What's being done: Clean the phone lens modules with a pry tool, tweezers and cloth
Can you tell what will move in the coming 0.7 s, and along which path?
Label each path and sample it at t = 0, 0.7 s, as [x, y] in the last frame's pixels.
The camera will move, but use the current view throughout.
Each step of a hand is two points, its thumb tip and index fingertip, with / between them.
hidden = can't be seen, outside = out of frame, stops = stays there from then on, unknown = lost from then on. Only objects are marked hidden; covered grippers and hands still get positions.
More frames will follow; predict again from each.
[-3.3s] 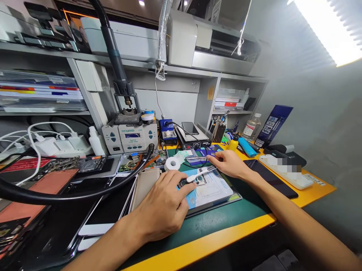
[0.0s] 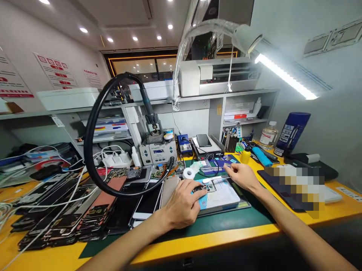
right hand: [223, 167]/[229, 170] [222, 167]/[235, 176]

